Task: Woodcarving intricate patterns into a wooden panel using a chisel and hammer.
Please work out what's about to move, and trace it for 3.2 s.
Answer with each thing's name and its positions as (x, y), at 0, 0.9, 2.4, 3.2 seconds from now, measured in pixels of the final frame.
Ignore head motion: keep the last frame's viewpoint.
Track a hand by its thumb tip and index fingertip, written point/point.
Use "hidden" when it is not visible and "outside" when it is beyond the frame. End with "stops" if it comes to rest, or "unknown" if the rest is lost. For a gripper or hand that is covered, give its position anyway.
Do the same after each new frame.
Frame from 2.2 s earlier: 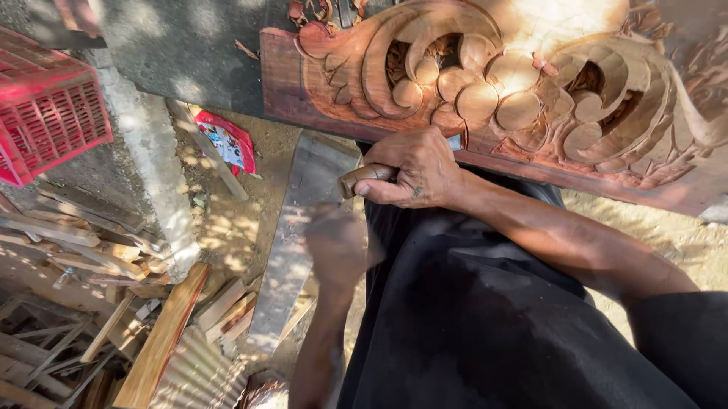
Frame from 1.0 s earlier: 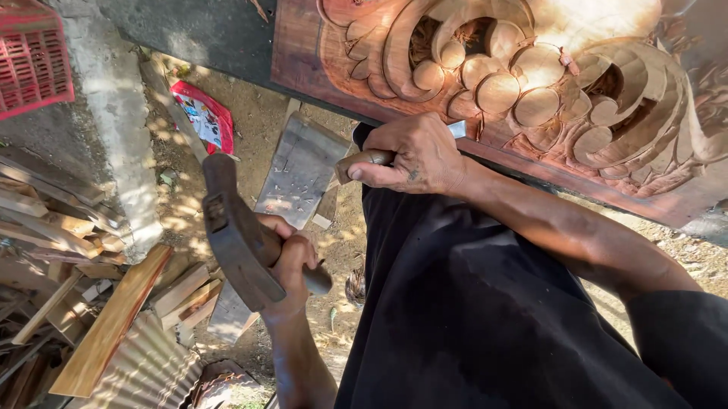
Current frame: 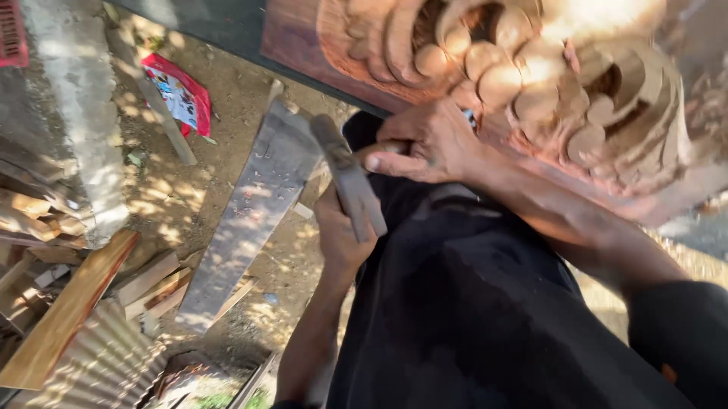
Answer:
claw hammer: (350, 184) (281, 213) (345, 72) (266, 1)
flat chisel with dark wooden handle: (404, 144) (406, 147) (490, 137) (536, 109)
left hand: (369, 199)/(361, 192) (322, 219)/(311, 208) (332, 113)/(349, 79) (239, 23)/outside
right hand: (367, 163)/(387, 148) (369, 164)/(383, 144) (462, 147)/(511, 115) (501, 96)/(522, 96)

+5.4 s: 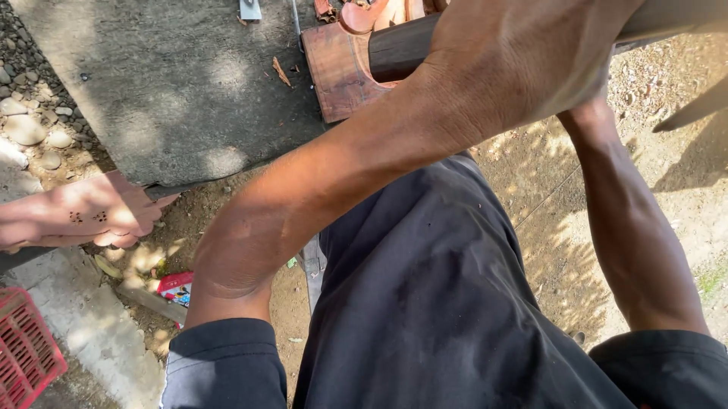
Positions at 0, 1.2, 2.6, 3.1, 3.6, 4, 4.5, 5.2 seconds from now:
claw hammer: hidden hidden (597, 8) (599, 24) (645, 21) (592, 21) (640, 30) (465, 219)
flat chisel with dark wooden handle: hidden hidden hidden (572, 96) (575, 74) (577, 58) (576, 93) (576, 159)
right hand: (544, 53)/(557, 47) (536, 64)/(543, 61) (518, 105)/(528, 84) (520, 109)/(527, 84) (550, 64)/(559, 57) (545, 75)/(556, 59) (592, 53)/(585, 17) (596, 200)/(548, 186)

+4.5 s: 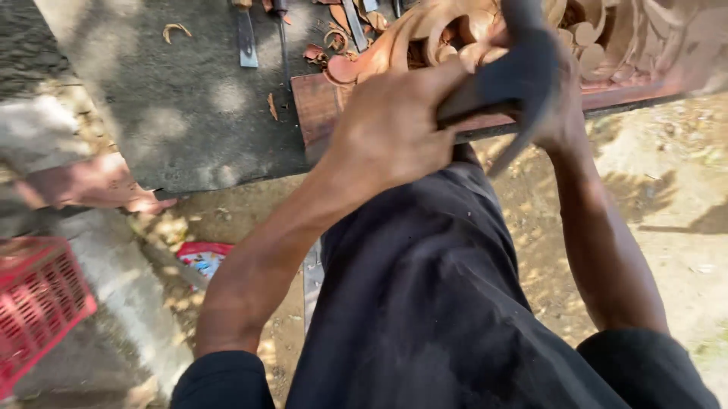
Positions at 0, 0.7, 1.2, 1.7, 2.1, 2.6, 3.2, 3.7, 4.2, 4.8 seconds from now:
claw hammer: (500, 89) (365, 245) (386, 308) (406, 303) (416, 250) (421, 227) (405, 168) (408, 133) (435, 118) (471, 106)
flat chisel with dark wooden handle: (501, 126) (476, 193) (449, 184) (457, 188) (453, 179) (565, 39) (593, 95) (559, 68) hidden hidden
left hand: (443, 120)/(462, 68) (398, 233)/(385, 237) (420, 290)/(410, 299) (436, 270)/(430, 272) (435, 250)/(423, 254) (441, 225)/(432, 230) (403, 189)/(389, 181) (378, 157)/(367, 120) (457, 132)/(453, 86) (444, 130)/(459, 95)
right hand: (502, 95)/(494, 62) (479, 232)/(446, 217) (430, 207)/(437, 206) (440, 205)/(448, 207) (437, 191)/(442, 192) (547, 21)/(550, 26) (533, 112)/(551, 98) (492, 100)/(502, 84) (473, 104)/(479, 87) (498, 152)/(507, 137)

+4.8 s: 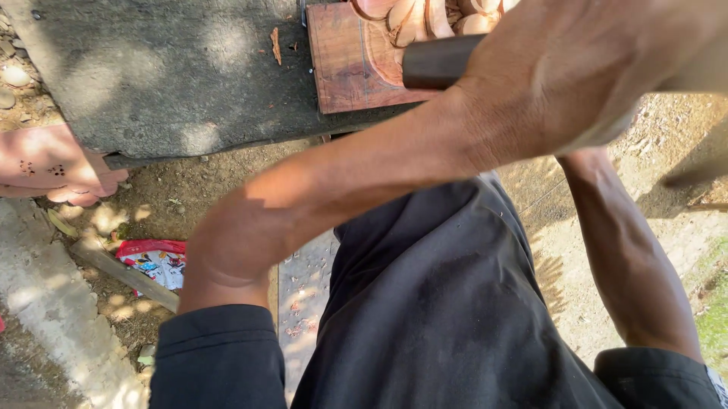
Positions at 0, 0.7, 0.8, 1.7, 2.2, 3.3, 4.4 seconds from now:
claw hammer: (614, 51) (589, 22) (603, 16) (544, 3) (576, 31) (597, 32) (490, 8)
flat chisel with dark wooden handle: hidden hidden hidden (646, 69) hidden hidden (696, 71)
left hand: (563, 80)/(603, 36) (556, 52)/(584, 23) (558, 47)/(584, 20) (540, 14)/outside (515, 28)/outside outside (492, 37)/(485, 21)
right hand: (552, 127)/(566, 113) (547, 145)/(561, 133) (544, 131)/(560, 119) (538, 82)/(580, 57) (541, 102)/(584, 65) (503, 142)/(522, 121) (627, 93)/(635, 88)

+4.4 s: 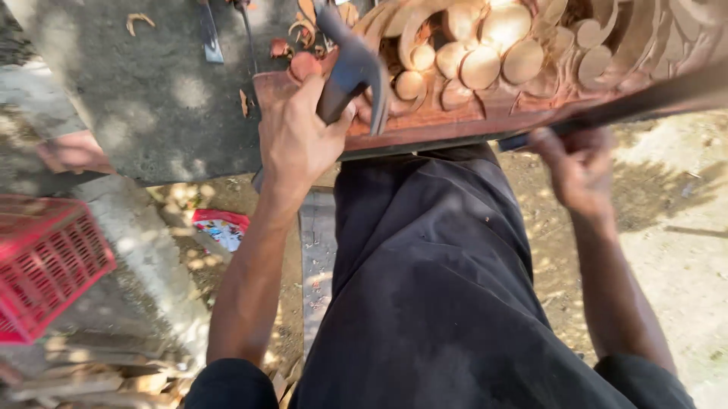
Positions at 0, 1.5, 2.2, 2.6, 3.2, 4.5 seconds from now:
claw hammer: (344, 85) (349, 106) (359, 114) (354, 114) (339, 122) (349, 128)
flat chisel with dark wooden handle: (603, 114) outside outside outside outside outside
left hand: (351, 107)/(341, 96) (370, 116)/(341, 110) (370, 120)/(346, 111) (364, 128)/(337, 127) (350, 129)/(323, 132) (354, 144)/(330, 138)
right hand: (541, 132)/(553, 126) (652, 44)/(662, 42) (683, 9)/(699, 7) outside (647, 70)/(692, 33) (560, 38)/outside

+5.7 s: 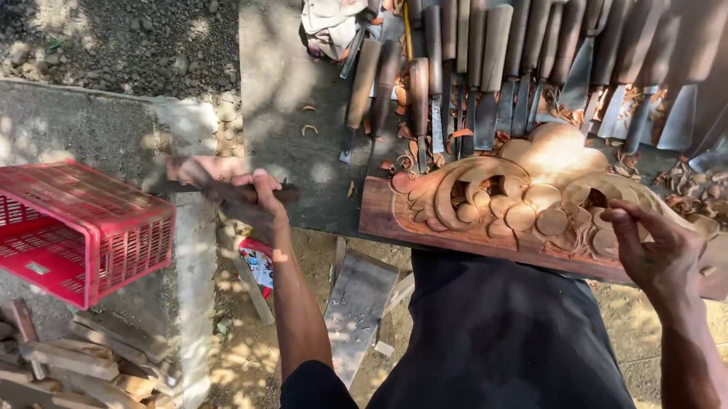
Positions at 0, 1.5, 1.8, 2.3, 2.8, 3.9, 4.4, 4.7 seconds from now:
claw hammer: (227, 193) (220, 133) (230, 129) (306, 305) (400, 387) outside outside outside
chisel with light brown wooden handle: hidden hidden hidden hidden hidden (551, 292) (554, 274) (531, 300)
left hand: (262, 171)/(259, 177) (265, 113)/(261, 115) (269, 106)/(261, 105) (333, 286)/(330, 291) (426, 366)/(421, 369) outside/(436, 398) outside/(474, 385) outside/(462, 391)
right hand: (618, 217)/(615, 211) (630, 60)/(636, 53) (635, 60)/(649, 30) outside unknown

